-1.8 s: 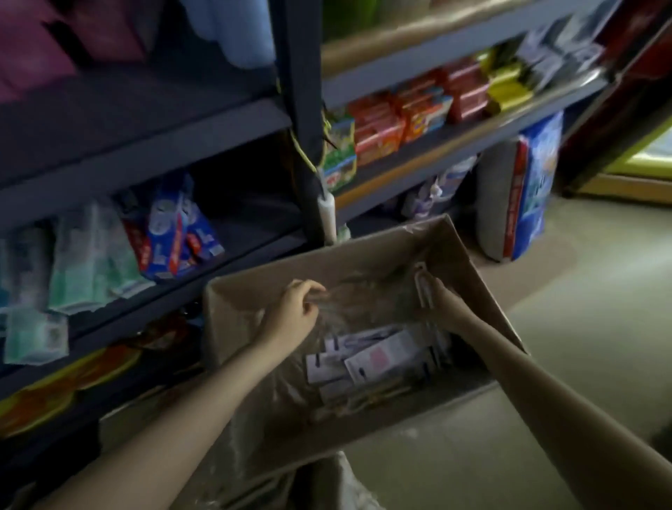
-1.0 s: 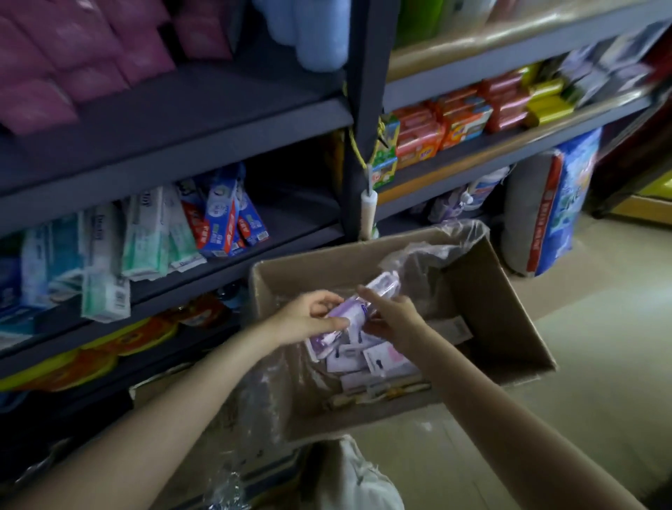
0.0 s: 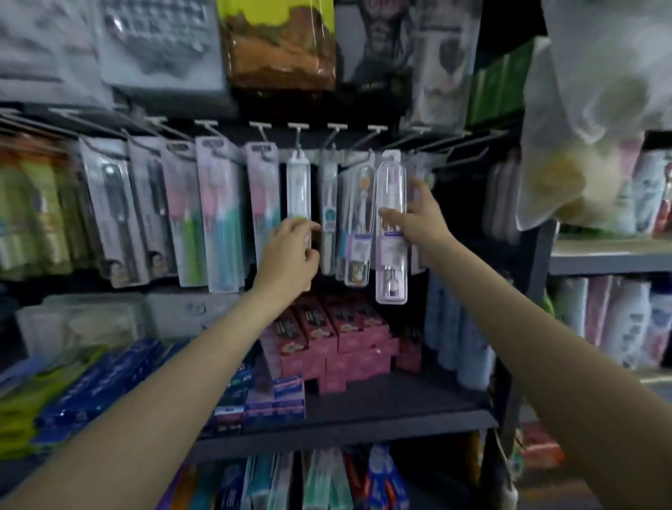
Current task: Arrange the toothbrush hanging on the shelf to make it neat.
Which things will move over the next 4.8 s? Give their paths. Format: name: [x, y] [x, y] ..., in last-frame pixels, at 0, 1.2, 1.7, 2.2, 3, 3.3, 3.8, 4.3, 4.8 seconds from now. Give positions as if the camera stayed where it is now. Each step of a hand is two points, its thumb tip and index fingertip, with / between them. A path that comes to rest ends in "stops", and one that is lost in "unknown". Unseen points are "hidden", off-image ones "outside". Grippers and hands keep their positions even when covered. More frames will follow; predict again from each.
purple toothbrush in clear case: [392, 227] hidden hidden hidden [373, 214] stops
blue toothbrush on pale card: hidden hidden hidden outside [383, 397] [353, 358] [357, 298] [348, 286] [372, 271]
dark toothbrush on pale card: outside outside outside outside [481, 403] [407, 351] [435, 276] [404, 231] [384, 225]
left hand: [310, 247]/[317, 223] outside outside outside [376, 381]/[372, 378] [348, 339]/[346, 339] [349, 280]/[347, 281] [343, 271]/[343, 270] [364, 256]/[367, 257]
right hand: [375, 211]/[401, 181] outside outside outside [482, 348]/[497, 356] [414, 286]/[433, 278] [420, 219]/[433, 204] [397, 178]/[412, 165] [402, 218]/[403, 217]

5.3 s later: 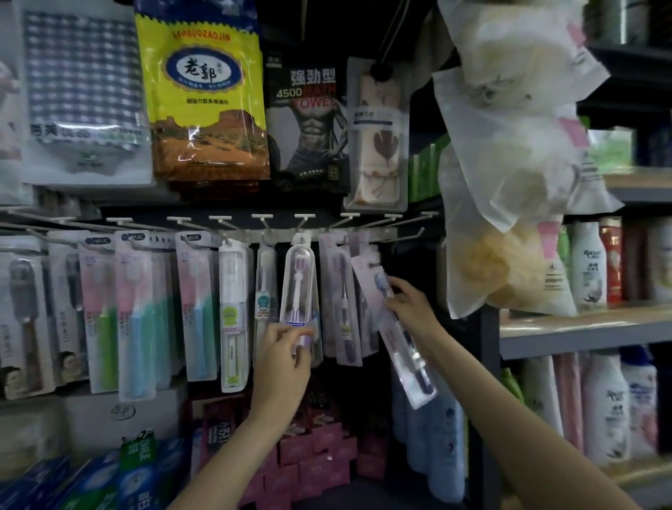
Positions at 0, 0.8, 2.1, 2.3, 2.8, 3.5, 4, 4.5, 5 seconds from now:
blue toothbrush on pale card: [395, 330] [375, 291] stops
brown toothbrush on pale card: hidden hidden outside outside outside [256, 435] [199, 391] [187, 388] [223, 379]
cream toothbrush in slim tube: hidden hidden hidden hidden outside [373, 363] [312, 300] [304, 300] [278, 299]
left hand: [301, 340]/[317, 327] outside outside outside outside [254, 389]/[253, 381] [199, 344]/[200, 335] [188, 341]/[190, 329] [213, 324]/[216, 320]
right hand: [387, 301]/[382, 279] outside/[446, 504] outside outside outside [362, 406]/[356, 395] [299, 314]/[292, 290] [281, 308]/[280, 283] [239, 362]/[243, 352]

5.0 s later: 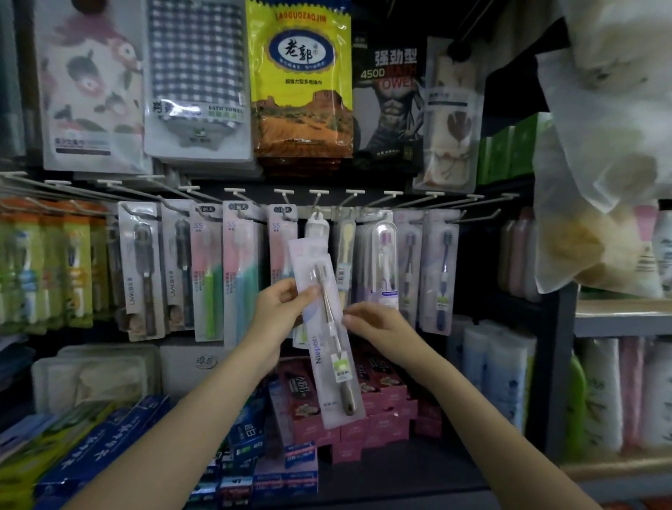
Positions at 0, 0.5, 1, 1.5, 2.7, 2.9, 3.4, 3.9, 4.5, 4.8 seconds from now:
brown toothbrush on pale card: [327, 332] [441, 294] [439, 292] [437, 283] hidden hidden hidden [415, 269] stops
left hand: [317, 285]/[319, 282] [356, 302]/[365, 282] [361, 313]/[367, 284] [358, 320]/[364, 292] outside outside outside outside [423, 468]/[439, 465] [405, 449]/[423, 455]
right hand: [340, 319]/[338, 312] [448, 288]/[444, 276] [437, 279]/[433, 271] [438, 266]/[440, 258] outside outside outside outside outside/[497, 484] [496, 451]/[500, 399]

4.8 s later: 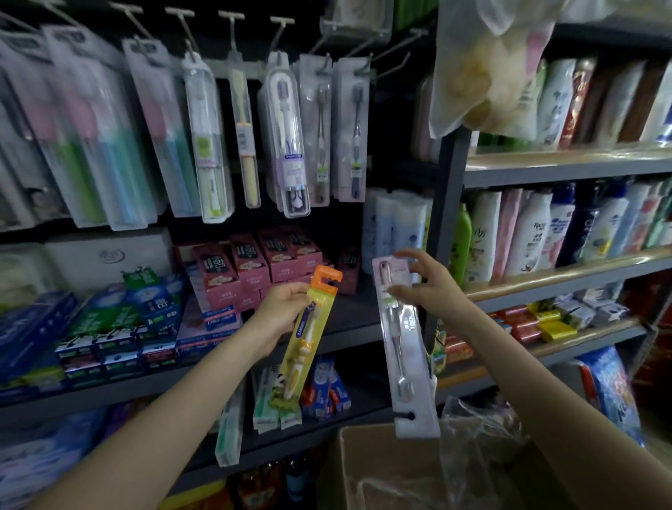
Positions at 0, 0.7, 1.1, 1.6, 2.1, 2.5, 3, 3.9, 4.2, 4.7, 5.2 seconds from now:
yellow children's toothbrush pack: [304, 339] [319, 267] [305, 254] [340, 224] [269, 212] [267, 217] [272, 217] [201, 191] outside outside outside
brown toothbrush on pale card: [405, 347] [353, 285] [392, 210] [370, 200] [340, 138] [339, 142] [320, 137] stops
left hand: [311, 297]/[326, 297] [298, 225]/[305, 212] [291, 213]/[302, 203] [329, 179]/[340, 169] [256, 161]/[269, 149] [253, 165]/[265, 156] [259, 164]/[271, 155] [39, 205]/[58, 192] outside outside outside
right hand: [387, 286]/[395, 246] [365, 276]/[371, 250] [424, 206]/[435, 196] [373, 244]/[386, 230] [361, 178]/[363, 148] [353, 183]/[356, 153] [342, 183]/[347, 152] [192, 186]/[173, 160] outside outside outside

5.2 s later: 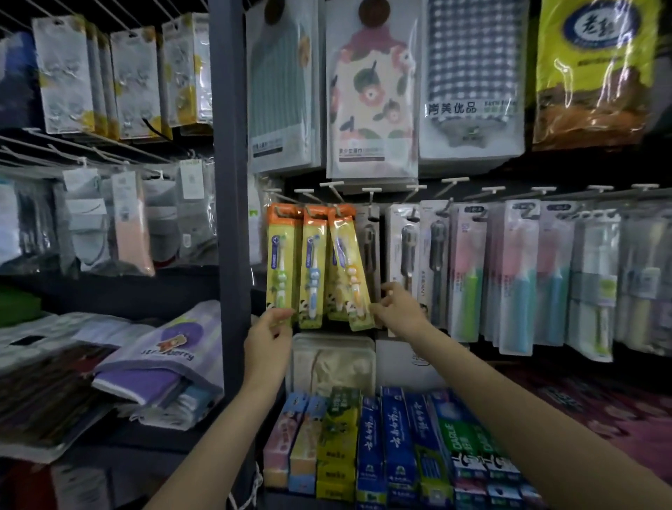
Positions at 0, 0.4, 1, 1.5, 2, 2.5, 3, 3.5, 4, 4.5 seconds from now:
purple toothbrush in clear case: outside outside outside [665, 278] [661, 282] [663, 277] [669, 280] [669, 280] [669, 280] [664, 276]
left hand: [284, 320]/[293, 307] [407, 313]/[414, 301] outside outside/[653, 287] outside/[654, 294] outside/[654, 294] outside/[661, 371] outside outside outside
right hand: [370, 300]/[380, 283] [556, 300]/[552, 290] outside outside outside outside outside outside outside outside

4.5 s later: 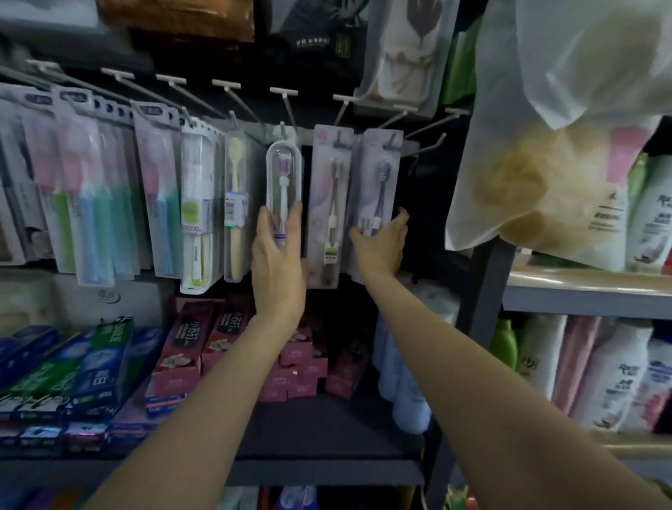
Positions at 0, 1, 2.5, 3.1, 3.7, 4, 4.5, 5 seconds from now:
blue toothbrush on pale card: [376, 205] [377, 200] [353, 197] [358, 203] [358, 203] [358, 203] [358, 203] [366, 203]
left hand: [295, 261]/[297, 201] [277, 271]/[287, 212] [267, 283]/[281, 214] [254, 274]/[271, 213] [261, 279]/[276, 215] [257, 284]/[276, 217] [267, 282]/[279, 214] [266, 282]/[276, 215]
right hand: [352, 225]/[400, 209] [349, 215]/[401, 195] [329, 229]/[363, 206] [309, 216]/[351, 206] [312, 224]/[362, 207] [295, 235]/[352, 215] [351, 218]/[413, 203] [346, 195]/[403, 178]

